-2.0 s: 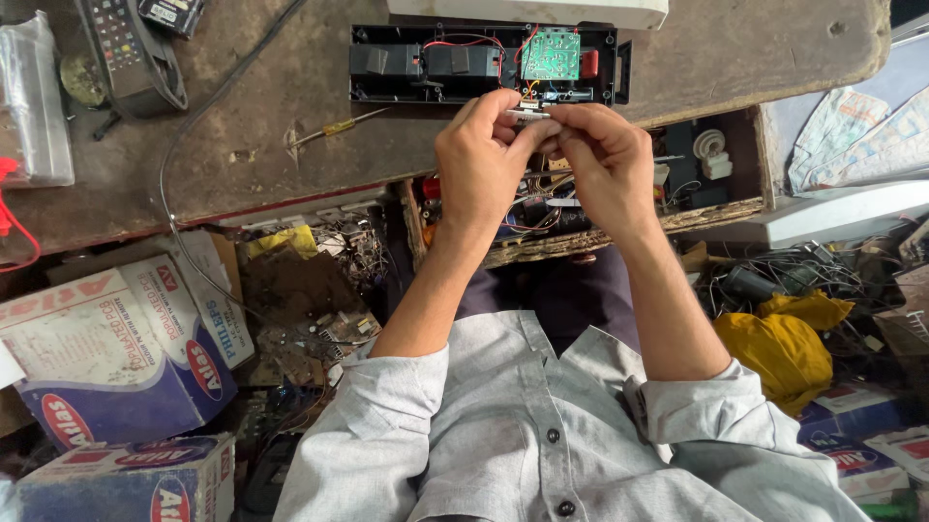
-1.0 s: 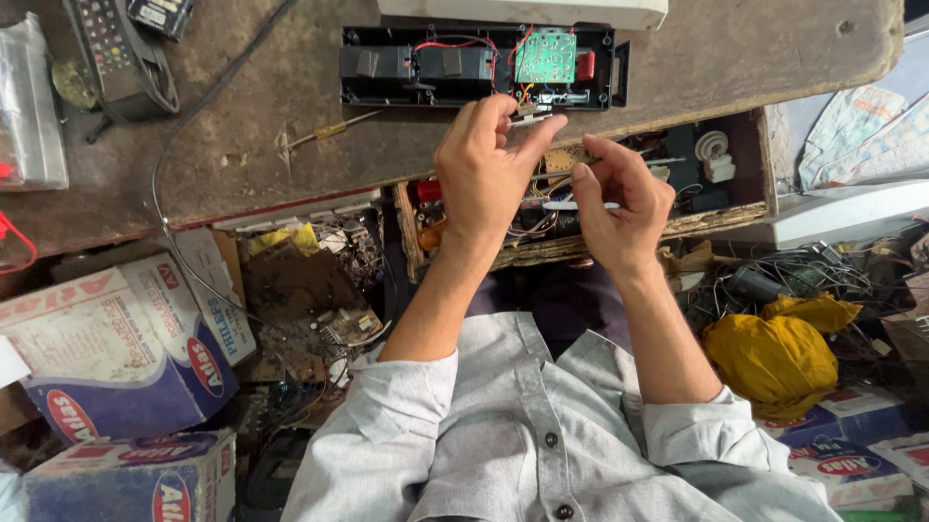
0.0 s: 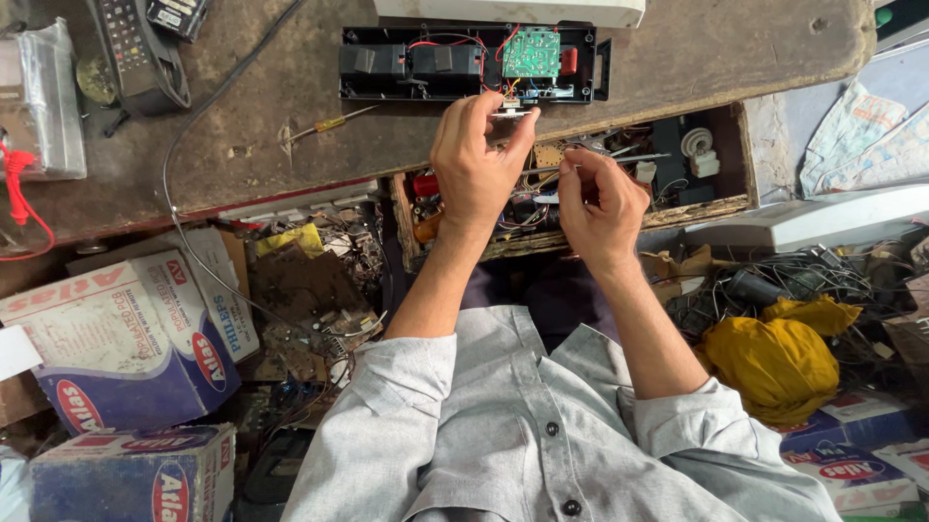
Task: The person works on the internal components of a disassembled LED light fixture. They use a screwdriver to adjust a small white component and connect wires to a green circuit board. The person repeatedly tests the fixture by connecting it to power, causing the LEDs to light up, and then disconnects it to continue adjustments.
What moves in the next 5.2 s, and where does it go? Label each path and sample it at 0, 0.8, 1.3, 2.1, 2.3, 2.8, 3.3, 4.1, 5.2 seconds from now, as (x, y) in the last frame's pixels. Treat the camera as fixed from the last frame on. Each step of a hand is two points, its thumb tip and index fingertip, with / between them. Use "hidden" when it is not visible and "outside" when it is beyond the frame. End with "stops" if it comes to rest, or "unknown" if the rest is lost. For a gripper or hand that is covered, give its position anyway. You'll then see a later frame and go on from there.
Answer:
small white slide switch: (512, 112) (509, 111) (509, 112) (510, 107) (517, 104) (532, 98) stops
left hand: (534, 112)/(501, 98) (529, 113)/(499, 98) (529, 114)/(502, 95) (529, 110)/(502, 94) (529, 108)/(502, 90) (515, 84)/(515, 88) (512, 89)/(519, 100) (515, 90)/(520, 99) (502, 83)/(517, 98)
right hand: (568, 162)/(570, 153) (566, 161)/(569, 154) (567, 161)/(570, 154) (569, 152)/(575, 137) (549, 126)/(551, 102) (538, 116)/(546, 94) (529, 116)/(548, 85) (517, 124)/(549, 88) (515, 118)/(552, 81)

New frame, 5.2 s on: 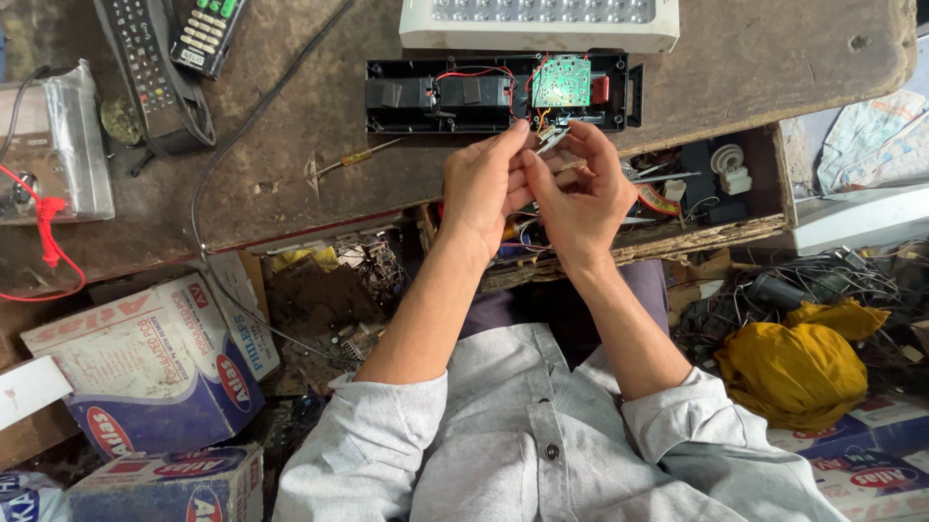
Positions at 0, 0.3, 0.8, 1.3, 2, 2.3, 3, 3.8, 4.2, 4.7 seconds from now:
small white slide switch: (553, 139) (551, 138) (552, 137) (552, 137) (544, 146) (535, 144) stops
wooden drawer full of tools: (605, 203) (605, 203) (605, 203) (605, 203) (605, 203) (605, 203) (605, 203) (587, 220) (594, 219) (601, 242)
left hand: (520, 122)/(535, 135) (534, 130)/(545, 135) (538, 131)/(540, 138) (535, 133)/(540, 142) (517, 152)/(521, 144) (495, 214)/(492, 239) (470, 318)/(463, 319) (483, 407)/(448, 415) (494, 401)/(456, 409) (495, 395)/(466, 401)
right hand: (534, 157)/(572, 121) (533, 157)/(568, 123) (532, 157)/(566, 126) (534, 158)/(563, 122) (559, 168)/(575, 144) (616, 185)/(625, 177) (735, 199)/(691, 222) (485, 304)/(500, 300) (486, 306)/(503, 306) (508, 323)/(512, 317)

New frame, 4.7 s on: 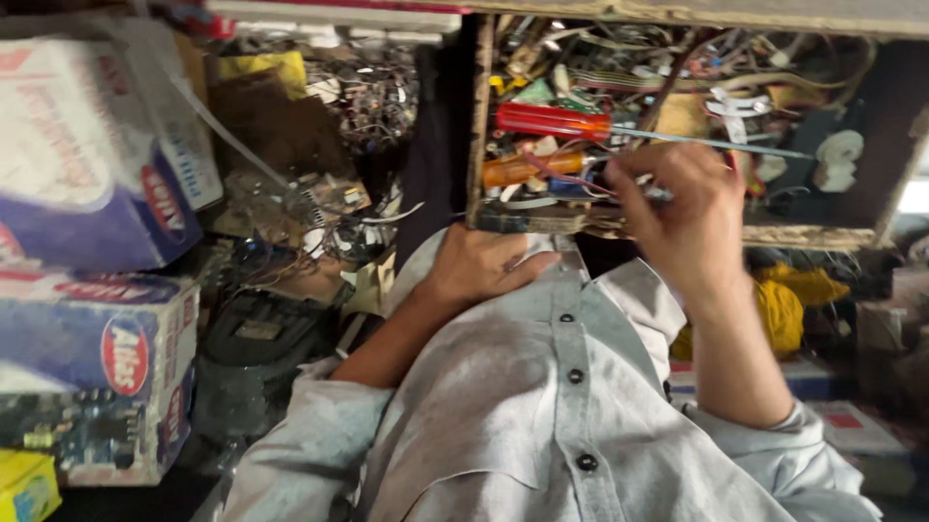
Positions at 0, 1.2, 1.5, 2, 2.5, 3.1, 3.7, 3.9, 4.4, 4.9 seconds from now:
left hand: (553, 261)/(511, 263) (533, 250)/(547, 241) (633, 122)/(639, 110) outside outside outside outside outside outside outside
right hand: (618, 173)/(624, 167) (579, 179)/(570, 122) (741, 31)/outside (731, 13)/outside (722, 22)/outside (730, 28)/outside (731, 32)/outside (729, 27)/outside outside (631, 43)/outside

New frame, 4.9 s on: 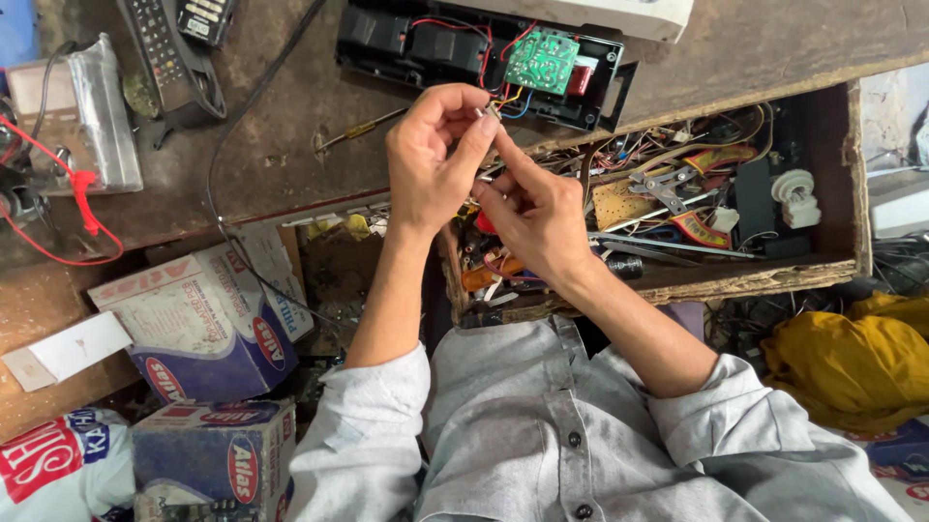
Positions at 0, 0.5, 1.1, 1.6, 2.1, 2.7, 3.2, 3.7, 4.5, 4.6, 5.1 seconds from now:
left hand: (490, 118)/(484, 100) (482, 119)/(484, 102) (487, 123)/(477, 88) (478, 116)/(465, 89) (475, 114)/(471, 78) (491, 136)/(473, 78) (493, 138)/(478, 81) (496, 139)/(481, 83) (497, 137)/(486, 79) (495, 138)/(484, 81) (510, 153)/(472, 71)
right hand: (482, 191)/(496, 124) (467, 204)/(486, 133) (504, 156)/(505, 131) (497, 144)/(483, 98) (503, 129)/(494, 97) (506, 128)/(498, 97) (508, 131)/(507, 106) (511, 133)/(508, 107) (515, 136)/(512, 112) (511, 138)/(509, 111) (512, 135)/(507, 106)

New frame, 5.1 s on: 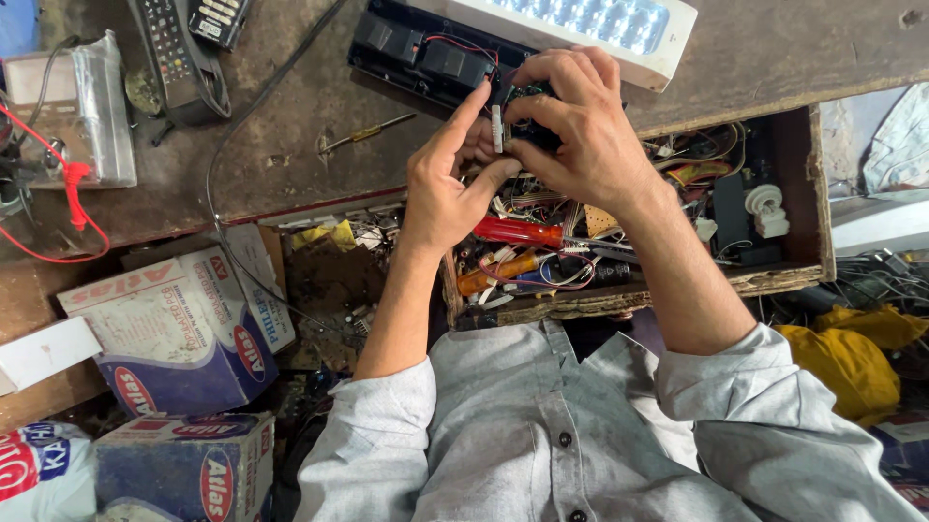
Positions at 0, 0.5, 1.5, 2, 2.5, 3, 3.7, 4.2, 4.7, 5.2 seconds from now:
left hand: (518, 163)/(486, 84) (511, 158)/(494, 91) (508, 155)/(491, 94) (514, 160)/(487, 86) (512, 158)/(492, 91) (507, 152)/(499, 95) (511, 155)/(498, 97) stops

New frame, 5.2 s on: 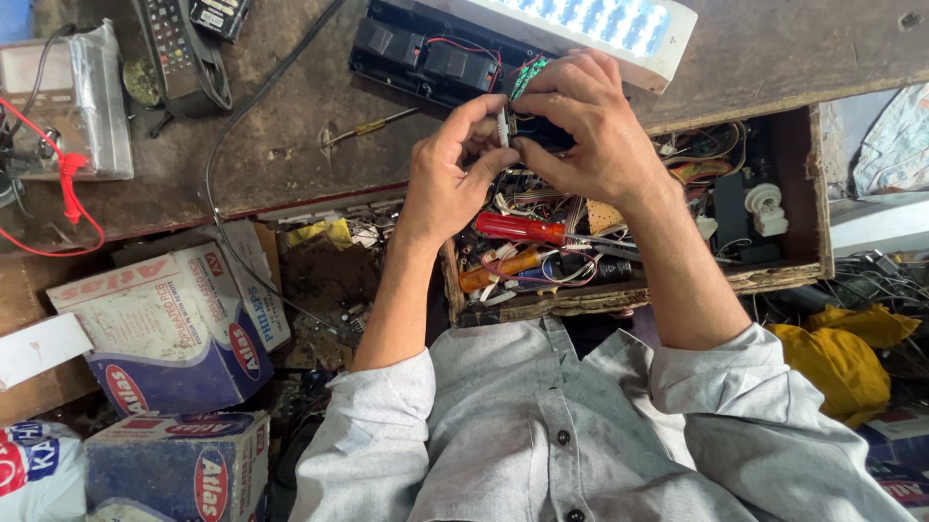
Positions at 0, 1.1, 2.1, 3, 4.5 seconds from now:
small white slide switch: (504, 128) (503, 129) (511, 151) (512, 151) (520, 142)
left hand: (519, 152)/(503, 96) (519, 155)/(501, 97) (503, 149)/(496, 145) (502, 150)/(497, 144) (521, 146)/(504, 133)
right hand: (526, 145)/(521, 108) (523, 142)/(520, 110) (555, 229)/(553, 216) (587, 165)/(617, 179) (365, 164)/(360, 155)

